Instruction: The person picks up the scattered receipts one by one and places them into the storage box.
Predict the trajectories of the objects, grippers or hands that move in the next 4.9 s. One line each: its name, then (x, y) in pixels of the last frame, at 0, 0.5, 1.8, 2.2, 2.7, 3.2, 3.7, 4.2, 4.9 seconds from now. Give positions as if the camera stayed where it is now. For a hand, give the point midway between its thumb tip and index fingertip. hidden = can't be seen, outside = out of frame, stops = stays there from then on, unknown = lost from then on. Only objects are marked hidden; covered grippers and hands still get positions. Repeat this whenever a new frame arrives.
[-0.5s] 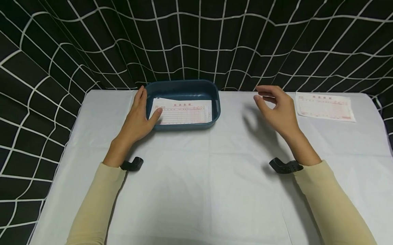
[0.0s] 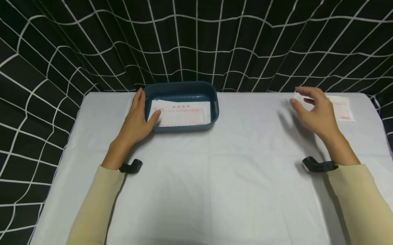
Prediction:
white receipt with red print: (325, 108) (325, 108) (321, 106) (321, 105) (321, 106) (321, 106) (321, 106) (318, 107) (295, 107)
right hand: (293, 97) (328, 95) (335, 101) (339, 103) (336, 104) (337, 106) (336, 107) (335, 109) (313, 110)

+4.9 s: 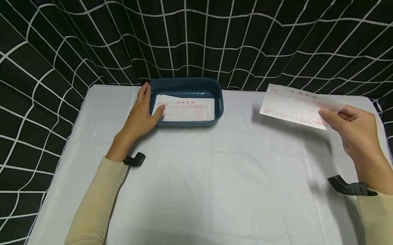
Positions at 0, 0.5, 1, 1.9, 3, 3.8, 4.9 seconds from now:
white receipt with red print: (300, 107) (261, 101) (224, 98) (184, 103) (186, 110) stops
right hand: (317, 111) (285, 106) (248, 97) (207, 99) (203, 84) (239, 106) (249, 107)

